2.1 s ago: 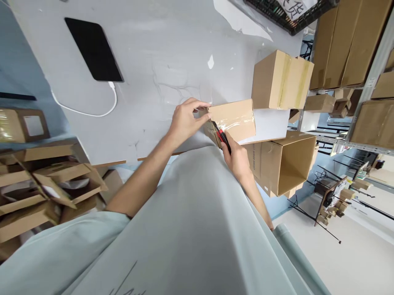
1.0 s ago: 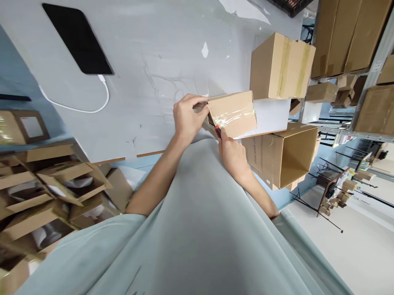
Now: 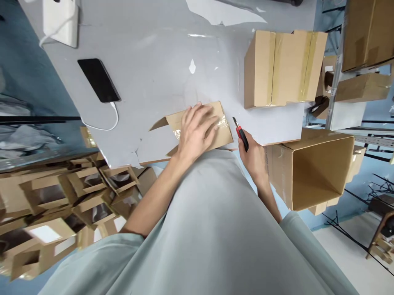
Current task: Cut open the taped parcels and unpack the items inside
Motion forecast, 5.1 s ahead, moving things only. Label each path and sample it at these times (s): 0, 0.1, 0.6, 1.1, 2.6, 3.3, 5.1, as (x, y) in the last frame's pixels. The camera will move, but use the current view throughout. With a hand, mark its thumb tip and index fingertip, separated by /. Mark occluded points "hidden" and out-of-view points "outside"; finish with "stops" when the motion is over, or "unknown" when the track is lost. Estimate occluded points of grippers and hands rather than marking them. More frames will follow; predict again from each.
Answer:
small taped cardboard box: (198, 129) (198, 127) (197, 127) (193, 127) (197, 129) (201, 128) (202, 116)
red and black utility knife: (241, 135) (237, 134) (231, 132) (230, 130) (235, 142) (259, 137) (251, 137)
left hand: (217, 127)/(219, 119) (219, 127)/(222, 121) (220, 127)/(221, 120) (222, 128)/(224, 120) (221, 128)/(228, 130) (212, 128)/(215, 119) (170, 129)/(173, 136)
right hand: (241, 139)/(240, 130) (238, 139)/(236, 128) (233, 139)/(232, 126) (227, 143)/(233, 125) (231, 152)/(238, 140) (254, 139)/(256, 138) (226, 119)/(229, 112)

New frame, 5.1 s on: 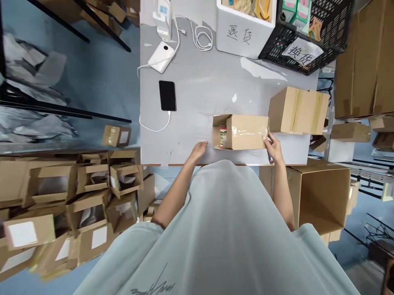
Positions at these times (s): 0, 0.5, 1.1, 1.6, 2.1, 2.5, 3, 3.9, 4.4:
small taped cardboard box: (243, 132) (237, 135) (246, 131) (232, 136) (227, 139) (231, 138) (230, 139) (238, 145) (238, 145)
book with American flag cover: (223, 137) (223, 137) (223, 137) (223, 137) (223, 137) (223, 137) (215, 137) (247, 154) (250, 137)
left hand: (210, 138)/(209, 144) (212, 139)/(212, 138) (217, 138)/(215, 138) (196, 140)/(195, 143) (190, 146)/(189, 151) (198, 143)/(197, 145) (207, 145)/(206, 145) (206, 141)/(220, 145) (225, 138)/(227, 126)
right hand: (264, 136)/(261, 132) (264, 139)/(263, 135) (268, 135)/(266, 130) (256, 139)/(251, 137) (249, 138)/(247, 138) (248, 137)/(244, 136) (216, 141)/(221, 140) (264, 157)/(253, 144) (256, 152)/(250, 140)

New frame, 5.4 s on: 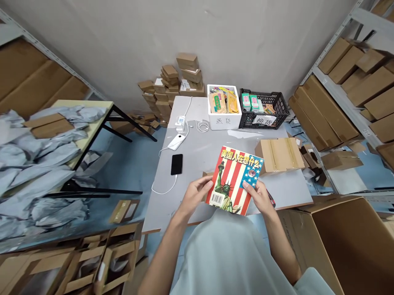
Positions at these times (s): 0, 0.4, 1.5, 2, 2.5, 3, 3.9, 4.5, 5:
book with American flag cover: (235, 180) (228, 173) (223, 182) (222, 169) (232, 179) (225, 178) (230, 179) (224, 189) (225, 179)
left hand: (215, 181)/(218, 177) (217, 182)/(216, 183) (216, 187)/(217, 186) (221, 182)/(223, 181) (216, 181)/(211, 170) (218, 181)/(220, 183) (214, 174)/(212, 169) (202, 179)/(208, 181) (204, 176)/(207, 173)
right hand: (243, 182)/(240, 184) (238, 176)/(241, 167) (238, 178)/(233, 187) (219, 191)/(223, 176) (238, 175)/(234, 180) (236, 172)/(235, 171) (238, 175)/(233, 178) (242, 180)/(231, 176) (242, 174)/(236, 172)

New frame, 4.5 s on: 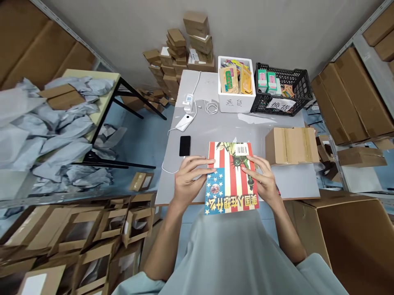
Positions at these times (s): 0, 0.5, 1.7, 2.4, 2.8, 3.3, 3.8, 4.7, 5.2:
small taped cardboard box: (218, 172) (218, 172) (218, 172) (218, 172) (218, 172) (218, 172) (229, 171) (174, 224) (183, 237)
book with American flag cover: (231, 178) (232, 167) (241, 174) (250, 157) (279, 95) (288, 91) stops
left hand: (209, 168)/(215, 171) (211, 166)/(215, 161) (213, 174)/(218, 159) (260, 161)/(252, 143) (295, 95)/(291, 87) (225, 162)/(217, 159) unknown
right hand: (251, 173)/(241, 169) (252, 167)/(245, 163) (243, 185)/(247, 171) (280, 163)/(277, 150) (308, 100)/(308, 97) (276, 165)/(269, 162) (251, 176)/(249, 170) (119, 283)/(136, 253) (128, 275)/(137, 264)

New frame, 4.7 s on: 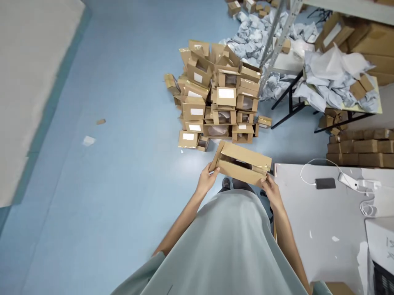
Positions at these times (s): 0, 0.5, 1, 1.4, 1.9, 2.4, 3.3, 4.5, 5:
small taped cardboard box: (243, 164) (220, 161) (216, 152) stops
taped cardboard box with white label: outside outside outside outside outside outside outside (320, 243) (316, 249)
left hand: (219, 167)/(218, 162) (207, 158)/(204, 160) (202, 160)/(200, 158) (228, 181)/(225, 181) (301, 242)/(294, 234) outside outside (306, 233)/(306, 221) (312, 230)/(311, 220)
right hand: (262, 177)/(261, 170) (235, 155)/(235, 155) (228, 156)/(230, 155) (249, 189)/(249, 191) (310, 285)/(302, 274) outside outside (337, 278)/(329, 273) (336, 290)/(327, 278)

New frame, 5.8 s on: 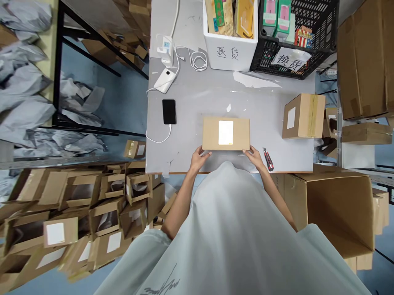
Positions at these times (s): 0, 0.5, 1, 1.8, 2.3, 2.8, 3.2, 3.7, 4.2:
taped cardboard box with white label: (226, 134) (226, 138) (227, 137) (228, 139) (227, 140) (228, 137) (227, 144) (226, 149) (238, 149)
left hand: (214, 151)/(206, 144) (206, 143)/(202, 136) (207, 149)/(205, 141) (205, 144)/(205, 142) (207, 155)/(208, 151) (204, 143)/(205, 140) (202, 144)/(204, 143) (197, 145)/(200, 147) (214, 145)/(218, 149)
right hand: (242, 148)/(244, 142) (247, 143)/(249, 135) (248, 147)/(247, 141) (248, 147)/(246, 144) (246, 157)/(244, 152) (252, 145)/(251, 140) (251, 148)/(249, 145) (240, 157)/(240, 149) (254, 152)/(257, 146)

